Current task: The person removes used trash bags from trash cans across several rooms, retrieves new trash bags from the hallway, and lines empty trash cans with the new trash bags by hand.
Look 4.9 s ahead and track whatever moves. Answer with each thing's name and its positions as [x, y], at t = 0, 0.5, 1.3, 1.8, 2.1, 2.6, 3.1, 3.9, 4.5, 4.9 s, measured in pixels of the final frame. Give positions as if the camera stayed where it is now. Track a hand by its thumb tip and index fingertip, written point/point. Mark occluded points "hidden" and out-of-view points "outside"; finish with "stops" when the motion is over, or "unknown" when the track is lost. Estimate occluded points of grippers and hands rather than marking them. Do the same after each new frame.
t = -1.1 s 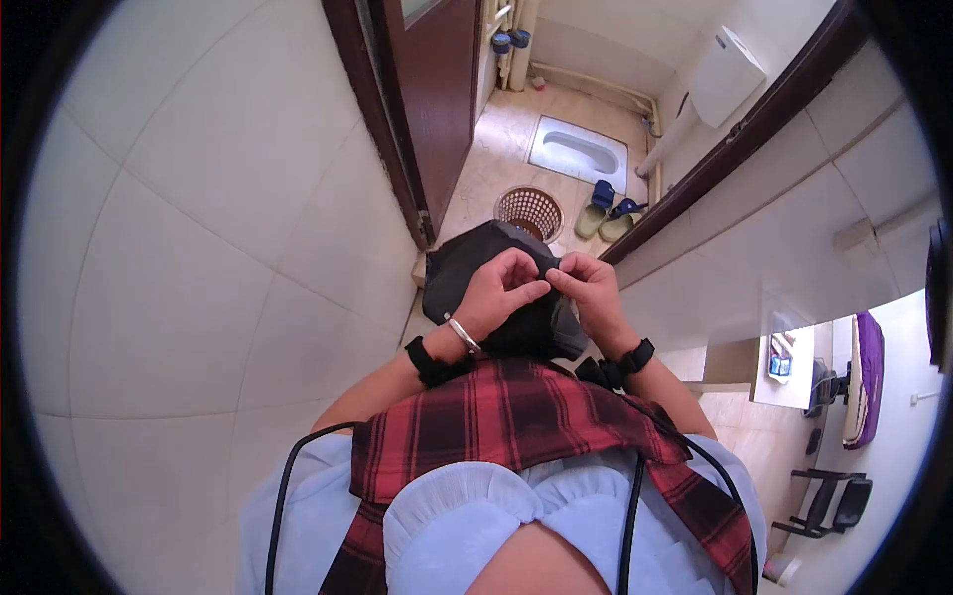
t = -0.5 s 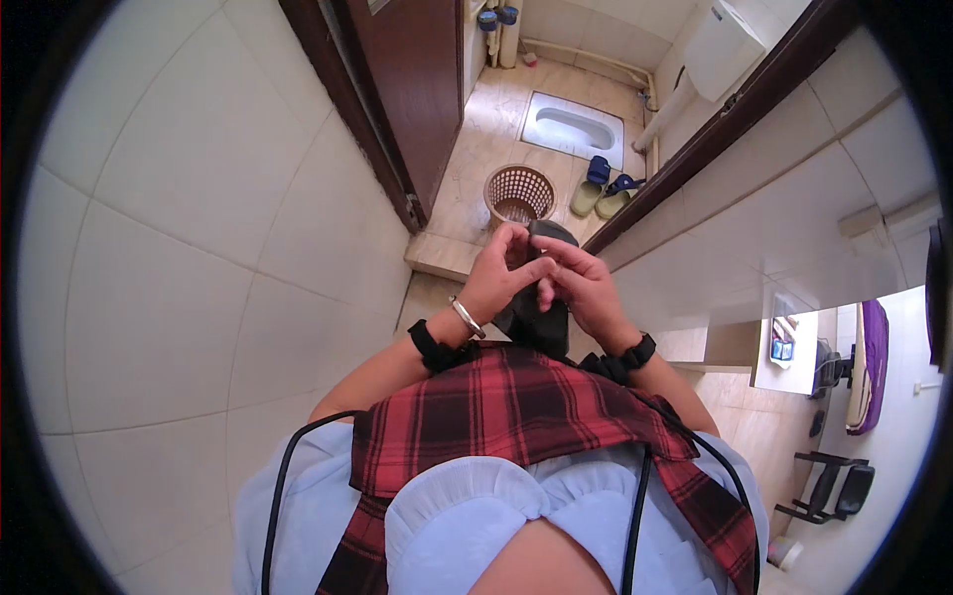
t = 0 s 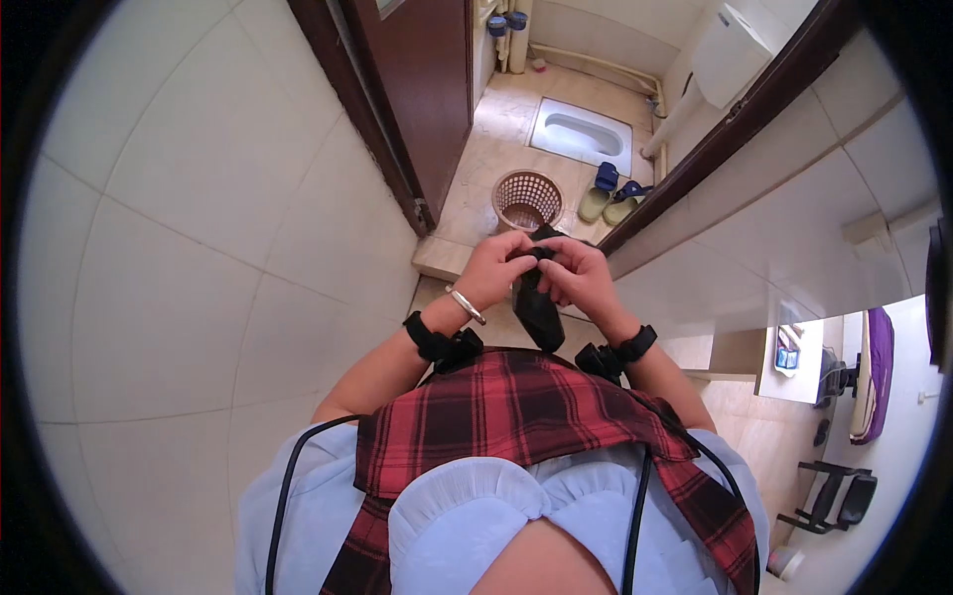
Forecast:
black plastic trash bag: [536, 295] [529, 290] [521, 294] [523, 295] [518, 287] [508, 236] [472, 249] [494, 169] [554, 167] [538, 212]
left hand: [533, 261]/[531, 258] [522, 244]/[519, 247] [498, 241]/[508, 233] [506, 233]/[493, 230] [516, 251]/[516, 262] [411, 208]/[424, 206] [403, 238]/[384, 206] [407, 222]/[422, 206] [505, 180]/[515, 167] [503, 211]/[506, 214]
right hand: [544, 265]/[537, 246] [544, 233]/[549, 233] [554, 264]/[551, 252] [538, 263]/[563, 261] [525, 269]/[542, 271] [607, 215]/[597, 215] [577, 194]/[571, 184] [579, 253]/[572, 236] [581, 183]/[579, 178] [563, 222]/[555, 216]

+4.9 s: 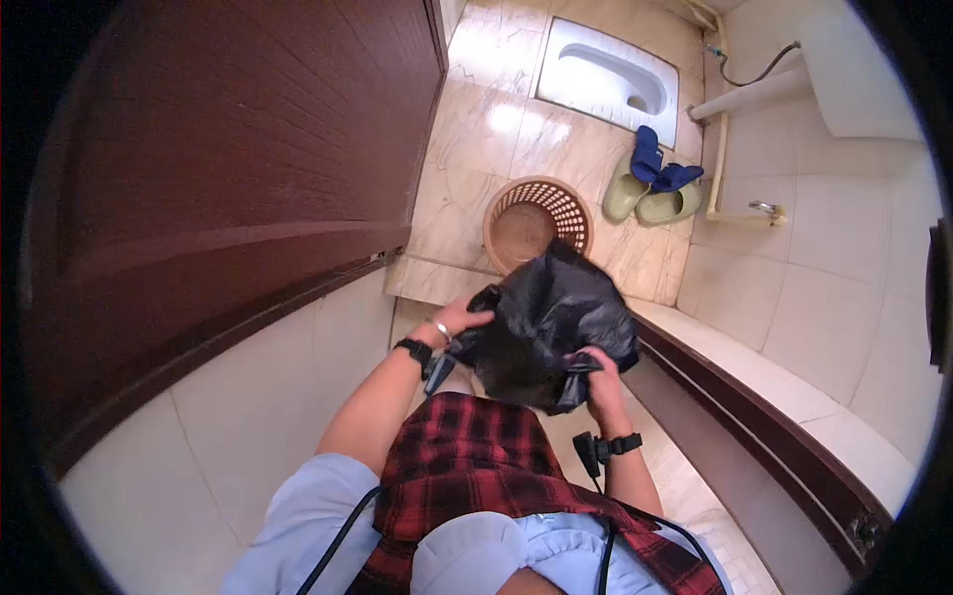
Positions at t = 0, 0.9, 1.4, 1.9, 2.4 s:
black plastic trash bag: [548, 327] [446, 359] [450, 357] [473, 307] [549, 243]
tan perforated plastic wastebasket: [536, 225] [511, 197] [526, 172] [510, 222] [510, 222]
left hand: [492, 317]/[498, 306] [418, 386]/[423, 368] [420, 387]/[426, 368] [448, 338]/[438, 311] [480, 277]/[483, 254]
right hand: [585, 364]/[574, 355] [537, 253]/[533, 252] [545, 238]/[541, 234] [548, 271]/[569, 256] [591, 290]/[599, 271]

